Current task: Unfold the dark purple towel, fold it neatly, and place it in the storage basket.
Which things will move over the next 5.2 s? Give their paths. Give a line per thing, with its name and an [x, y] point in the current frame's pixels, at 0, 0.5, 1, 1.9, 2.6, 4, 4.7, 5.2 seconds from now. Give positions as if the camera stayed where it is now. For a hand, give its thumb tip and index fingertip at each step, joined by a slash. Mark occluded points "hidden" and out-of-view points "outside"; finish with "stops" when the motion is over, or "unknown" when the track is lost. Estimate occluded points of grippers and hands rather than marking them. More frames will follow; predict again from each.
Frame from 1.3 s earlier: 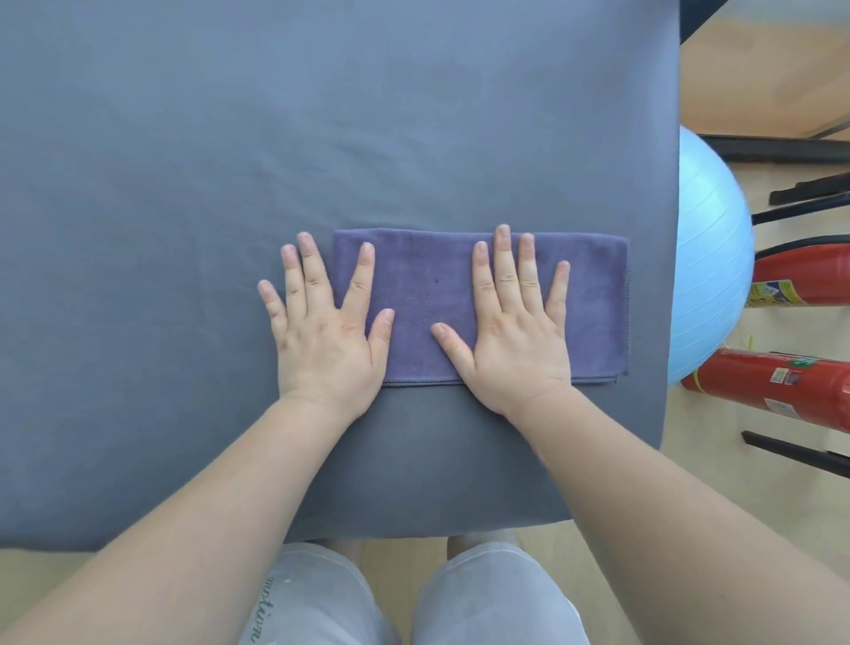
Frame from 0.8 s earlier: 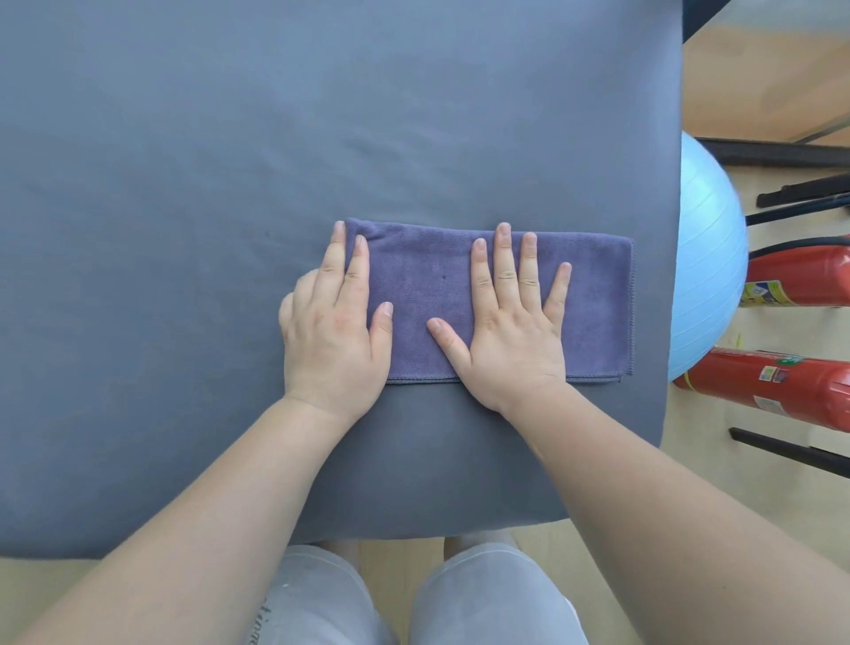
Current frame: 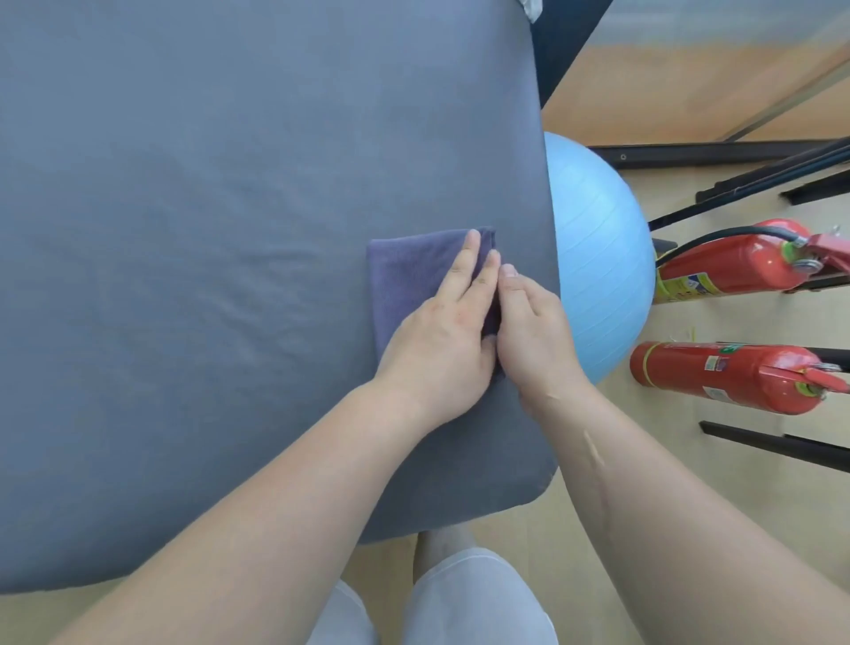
dark purple towel: [422, 290] [449, 308] [444, 311] [417, 336] [416, 301] [409, 317] [402, 347] [394, 506]
left hand: [484, 326]/[493, 250] [460, 327]/[421, 258] [481, 338]/[416, 259] [407, 346]/[386, 248] [356, 291]/[368, 276] [423, 370]/[392, 287] [374, 352]/[384, 284] [187, 458]/[115, 313]
right hand: [503, 269]/[468, 290] [490, 311]/[505, 299] [459, 316]/[456, 256] [437, 342]/[442, 253] [455, 324]/[446, 257] [393, 347]/[424, 283] [438, 354]/[411, 296] [584, 434]/[559, 418]

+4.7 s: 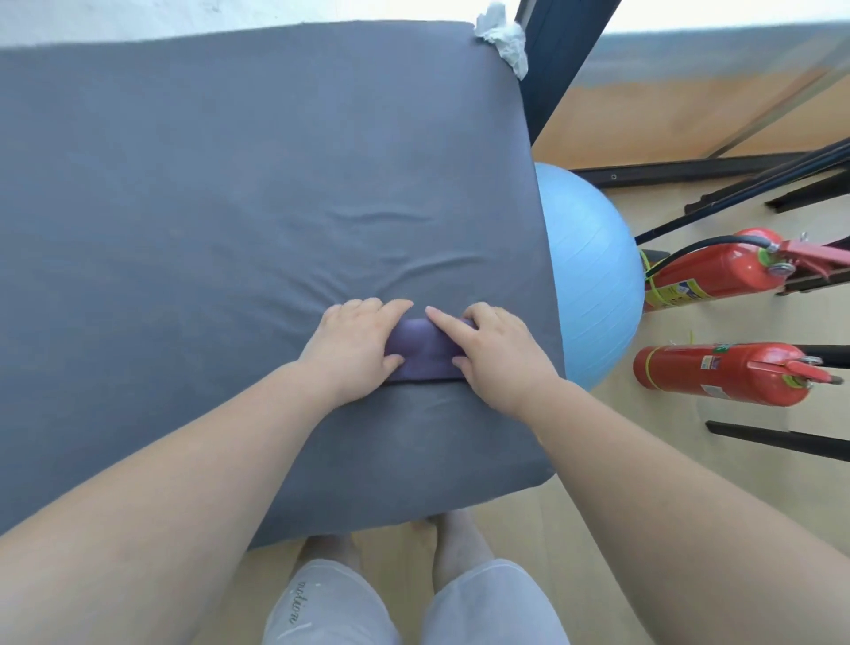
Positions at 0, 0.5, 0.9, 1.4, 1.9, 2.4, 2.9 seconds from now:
dark purple towel: [425, 350] [447, 413] [95, 549] hidden outside outside outside
left hand: [402, 355]/[408, 298] [331, 388]/[314, 305] outside unknown
right hand: [455, 355]/[431, 307] [556, 372]/[536, 354] [368, 423]/[268, 484] unknown

